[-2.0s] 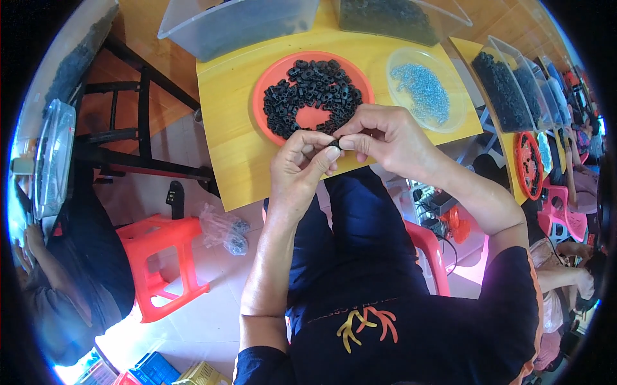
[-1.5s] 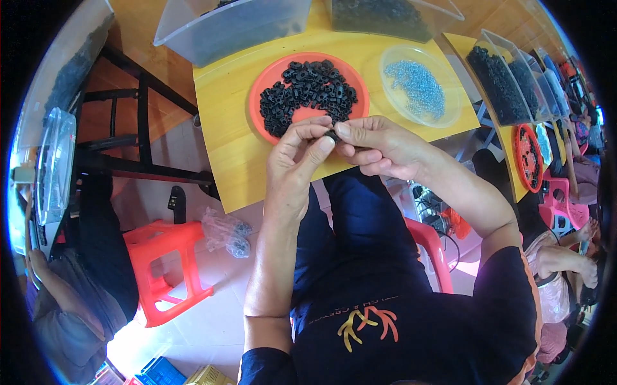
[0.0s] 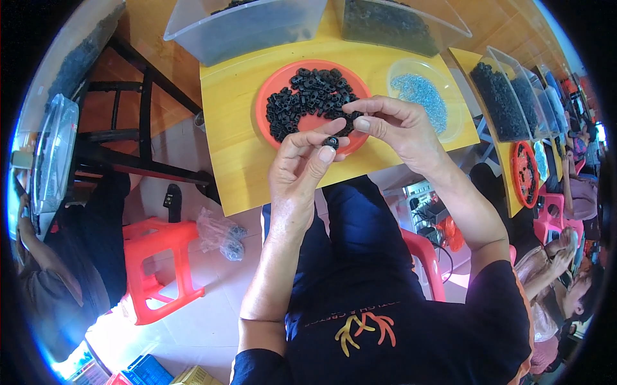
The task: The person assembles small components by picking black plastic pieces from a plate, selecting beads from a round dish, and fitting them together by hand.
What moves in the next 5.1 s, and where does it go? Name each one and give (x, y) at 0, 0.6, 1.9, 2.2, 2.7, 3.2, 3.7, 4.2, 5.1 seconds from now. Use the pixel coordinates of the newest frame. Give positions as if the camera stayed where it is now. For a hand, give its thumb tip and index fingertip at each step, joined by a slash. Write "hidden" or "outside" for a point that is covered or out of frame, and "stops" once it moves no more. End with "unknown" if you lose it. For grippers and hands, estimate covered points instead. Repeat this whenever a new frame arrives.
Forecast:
black plastic cord lock body: (330, 143) (342, 154) (352, 161) (348, 162) (349, 168) (336, 160) (334, 160) (335, 161) (329, 147)
black plastic plunger: (355, 117) (358, 121) (358, 159) (355, 160) (355, 166) (343, 158) (340, 158) (340, 160) (338, 146)
left hand: (329, 148)/(326, 137) (340, 160)/(338, 144) (349, 166)/(348, 154) (346, 167)/(346, 156) (348, 171)/(346, 162) (333, 163)/(332, 154) (329, 162)/(329, 152) (334, 163)/(332, 156) (320, 153)/(322, 139)
right hand: (362, 121)/(348, 105) (372, 120)/(351, 112) (365, 156)/(363, 152) (361, 164)/(371, 164) (363, 171)/(374, 172) (347, 156)/(353, 168) (346, 150)/(346, 169) (346, 162)/(358, 170) (340, 159)/(330, 141)

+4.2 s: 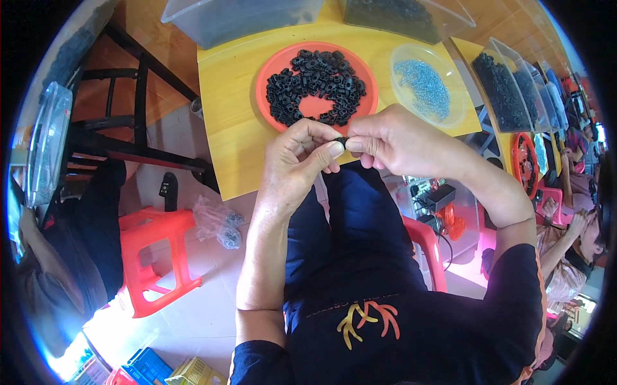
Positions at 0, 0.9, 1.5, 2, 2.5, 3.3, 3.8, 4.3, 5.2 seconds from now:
black plastic cord lock body: (339, 142) (335, 127) (337, 131) (340, 130) (347, 137) (346, 145) (343, 142) (347, 137) (360, 156)
black plastic plunger: (345, 141) (345, 126) (361, 122) (353, 129) (354, 132) (352, 144) (348, 142) (356, 133) hidden
left hand: (339, 144)/(337, 137) (326, 132)/(327, 119) (331, 133)/(333, 122) (332, 133)/(335, 121) (340, 137)/(342, 128) (344, 147)/(344, 137) (343, 146)/(341, 139) (348, 146)/(348, 123) (360, 163)/(367, 138)
right hand: (351, 143)/(363, 152) (346, 139)/(336, 119) (370, 123)/(350, 113) (365, 127)/(349, 120) (364, 126)/(356, 125) (360, 141)/(370, 154) (351, 141)/(364, 152) (368, 119)/(341, 125) (375, 146)/(345, 150)

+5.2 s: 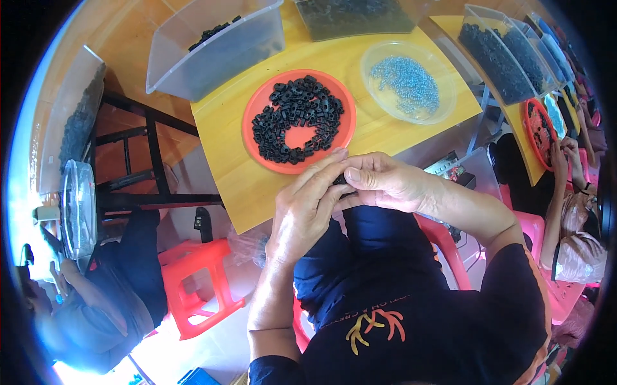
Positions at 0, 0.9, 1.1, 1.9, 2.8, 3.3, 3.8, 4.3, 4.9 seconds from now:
black plastic cord lock body: (339, 179) (332, 158) (231, 58) hidden hidden hidden hidden hidden hidden
black plastic cord lock body: hidden hidden hidden hidden (318, 146) (319, 152) (330, 148) (320, 153) (328, 169)
small metal spring: hidden hidden hidden hidden hidden (380, 75) (355, 128) (334, 152) (333, 166)
left hand: (342, 185)/(343, 160) (335, 167)/(332, 147) (243, 68)/(230, 56) (321, 107)/(314, 101) (320, 152)/(318, 140) (322, 161)/(319, 145) (330, 158)/(323, 140) (313, 155)/(311, 141) (323, 174)/(320, 160)
right hand: (351, 167)/(325, 176) (358, 148)/(327, 165) (364, 147)/(357, 154) (359, 159)/(361, 158) (389, 89)/(386, 82) (389, 75)/(386, 70) (366, 123)/(357, 122) (347, 146)/(337, 143) (343, 164)/(339, 154)

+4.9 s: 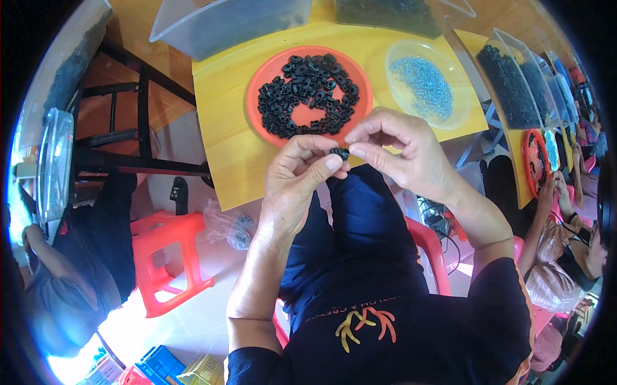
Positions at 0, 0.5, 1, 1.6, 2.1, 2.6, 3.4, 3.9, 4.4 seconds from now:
black plastic cord lock body: (338, 154) (335, 184) (320, 175) (304, 165) (314, 146) (323, 138) (343, 166) (338, 165) (336, 163)
small metal spring: (347, 151) (338, 184) (323, 174) (310, 165) (317, 145) hidden hidden hidden hidden
black plastic plunger: hidden hidden hidden (310, 112) (330, 128) (331, 131) (349, 163) stops
left hand: (333, 158)/(331, 143) (333, 188)/(330, 174) (313, 178)/(310, 166) (300, 172)/(299, 157) (309, 153)/(309, 135) (319, 147)/(317, 130) (342, 169)/(341, 154) (340, 169)/(338, 159) (341, 179)/(340, 135)
right hand: (359, 151)/(355, 140) (343, 184)/(344, 178) (322, 124)/(317, 119) (318, 118)/(308, 108) (339, 128)/(324, 115) (344, 126)/(331, 122) (356, 166)/(367, 176) (350, 164)/(363, 171) (359, 148)/(317, 159)

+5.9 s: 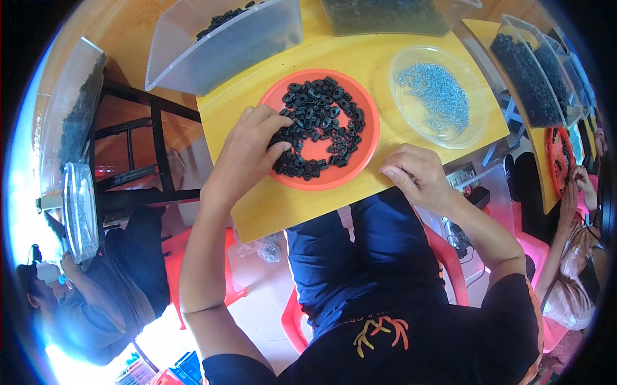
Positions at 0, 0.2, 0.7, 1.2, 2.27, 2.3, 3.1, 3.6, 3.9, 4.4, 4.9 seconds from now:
black plastic cord lock body: hidden hidden hidden hidden hidden hidden (288, 133) (281, 156) (286, 150) (309, 153) (351, 155)
small metal spring: hidden hidden hidden hidden hidden hidden hidden hidden hidden (430, 101) (383, 127)
left hand: (286, 144)/(288, 122) (279, 125)/(284, 106) (309, 133)/(292, 109) (287, 123)/(290, 110) (304, 134)/(300, 123) (305, 134)/(302, 123) (289, 143)/(291, 128) (280, 160)/(280, 143) (285, 154)/(285, 138) (309, 157)/(307, 140) (352, 167)/(346, 142)
right hand: (387, 172)/(392, 169) (388, 171)/(393, 168) (388, 169)/(394, 168) (386, 169)/(392, 168) (386, 167)/(392, 167) (387, 166)/(392, 166) (455, 108)/(455, 102) (445, 136)/(440, 130) (433, 134)/(429, 129) (435, 103)/(430, 104) (394, 129)/(378, 119)

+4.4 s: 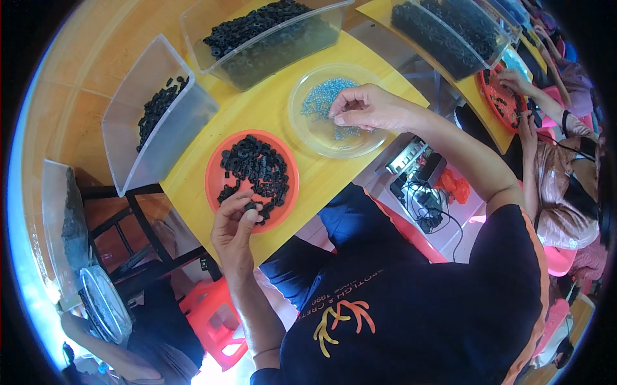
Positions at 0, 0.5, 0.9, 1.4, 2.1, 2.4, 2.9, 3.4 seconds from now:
black plastic cord lock body: (251, 207) (273, 203) (251, 216) (271, 224) (279, 238) (271, 239) (266, 239) (258, 234)
small metal spring: (333, 119) (278, 183) (270, 213) (274, 225) hidden hidden hidden hidden
left hand: (251, 210)/(245, 198) (277, 211)/(266, 195) (245, 221)/(239, 207) (265, 230)/(260, 219) (278, 243)/(273, 237) (269, 245)/(264, 237) (265, 245)/(260, 237) (258, 242)/(253, 229)
right hand: (337, 120)/(335, 120) (284, 184)/(275, 176) (278, 211)/(271, 202) (280, 225)/(277, 219) (262, 195)/(259, 189) (265, 197)/(264, 188) (268, 190)/(265, 181) (252, 196)/(250, 191)

